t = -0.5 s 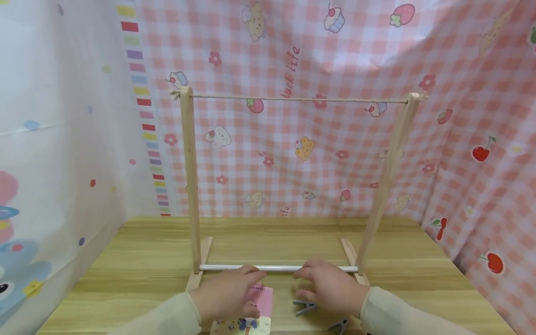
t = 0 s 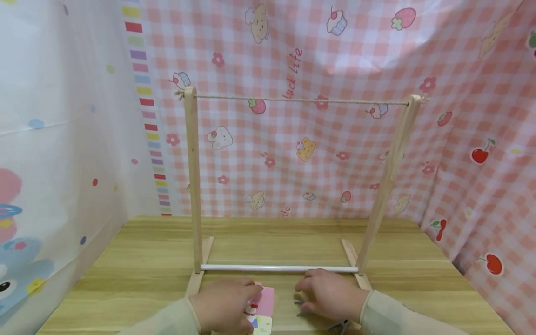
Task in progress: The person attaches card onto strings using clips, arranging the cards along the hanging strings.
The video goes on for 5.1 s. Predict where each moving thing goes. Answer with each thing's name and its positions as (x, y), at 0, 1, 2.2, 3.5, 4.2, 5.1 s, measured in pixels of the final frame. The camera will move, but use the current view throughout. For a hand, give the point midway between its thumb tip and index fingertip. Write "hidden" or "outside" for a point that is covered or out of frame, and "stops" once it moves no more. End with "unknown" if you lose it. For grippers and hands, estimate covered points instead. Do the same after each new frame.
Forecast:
pink and yellow cartoon card: (256, 314) (251, 312) (248, 307) (251, 296) (252, 278) (252, 240)
gray plastic clothespin: (300, 306) (300, 303) (301, 290) (295, 273) (292, 259) (290, 233)
left hand: (253, 309) (252, 297) (249, 286) (254, 264) (254, 253) (248, 229)
right hand: (296, 295) (293, 303) (293, 286) (294, 269) (294, 256) (294, 232)

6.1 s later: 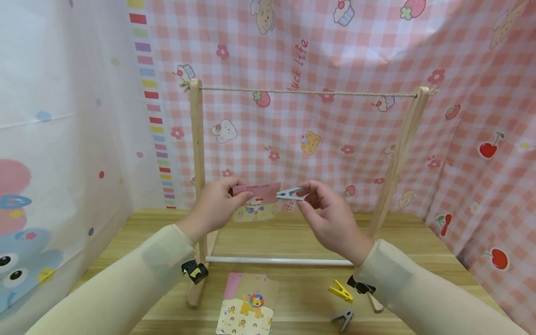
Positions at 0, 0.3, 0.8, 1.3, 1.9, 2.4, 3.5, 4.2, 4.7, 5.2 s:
pink and yellow cartoon card: (256, 202) (256, 191) (256, 170) (256, 153) (256, 136) (255, 127) (254, 129) (256, 133) stops
gray plastic clothespin: (290, 195) (289, 181) (287, 160) (286, 137) (283, 112) (277, 94) (268, 105) (265, 111) (263, 114) (261, 115)
left hand: (252, 194) (252, 183) (249, 163) (248, 145) (248, 127) (248, 118) (249, 119) (250, 124) stops
right hand: (295, 195) (294, 183) (292, 163) (293, 141) (290, 116) (285, 98) (273, 108) (269, 112) (266, 114) (264, 115)

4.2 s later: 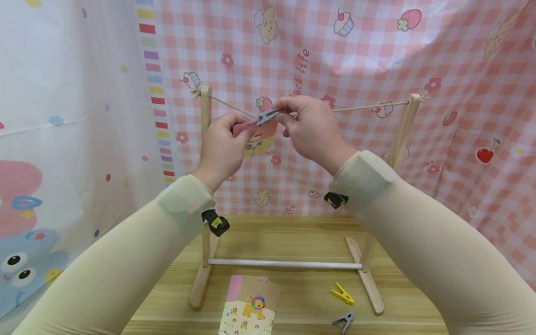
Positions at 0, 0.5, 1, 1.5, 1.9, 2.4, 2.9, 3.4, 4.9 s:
gray plastic clothespin: (268, 116) (266, 119) (265, 120) (265, 121) (265, 121) (265, 120) (263, 118) (262, 113) (263, 94)
left hand: (254, 129) (255, 129) (255, 131) (255, 132) (255, 132) (255, 132) (256, 131) (254, 128) (254, 155)
right hand: (272, 117) (269, 119) (267, 120) (266, 120) (266, 120) (265, 118) (263, 119) (262, 109) (286, 142)

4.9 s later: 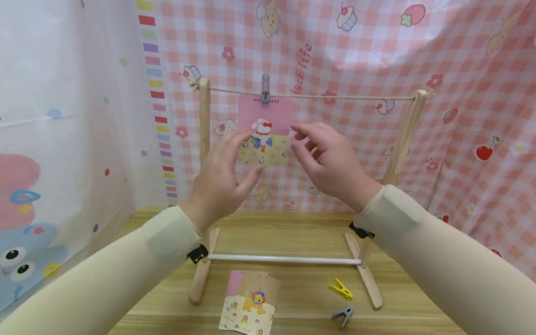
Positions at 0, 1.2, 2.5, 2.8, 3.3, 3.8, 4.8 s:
left hand: (256, 151) (260, 213) (262, 248) (261, 251) (259, 259) (259, 265) (258, 271)
right hand: (288, 138) (314, 214) (322, 248) (323, 252) (324, 259) (325, 262) (325, 266)

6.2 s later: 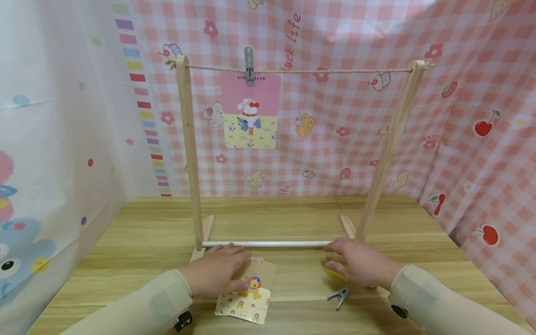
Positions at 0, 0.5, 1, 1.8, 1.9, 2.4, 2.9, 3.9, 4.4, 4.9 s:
yellow plastic clothespin: (336, 274) (336, 274) (336, 274) (332, 263) (332, 263) (333, 265) (334, 265) (334, 266) stops
right hand: (321, 254) (321, 255) (321, 257) (321, 260) (321, 261) (321, 264) (321, 265) (322, 267) (320, 269) (320, 271)

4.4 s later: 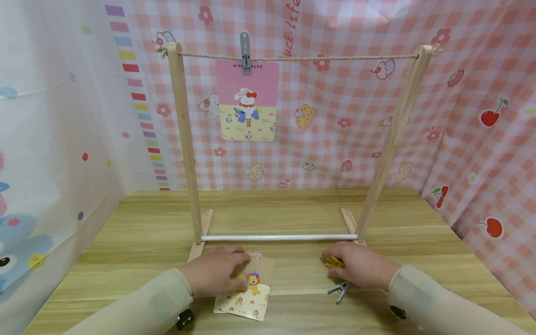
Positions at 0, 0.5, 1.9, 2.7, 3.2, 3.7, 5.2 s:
tan and cream lion card: (250, 286) (249, 286) (249, 291) (247, 293) (247, 291) (247, 293) (259, 272)
left hand: (250, 268) (250, 267) (246, 271) (244, 275) (244, 273) (245, 276) (256, 242)
right hand: (320, 263) (321, 266) (322, 252) stops

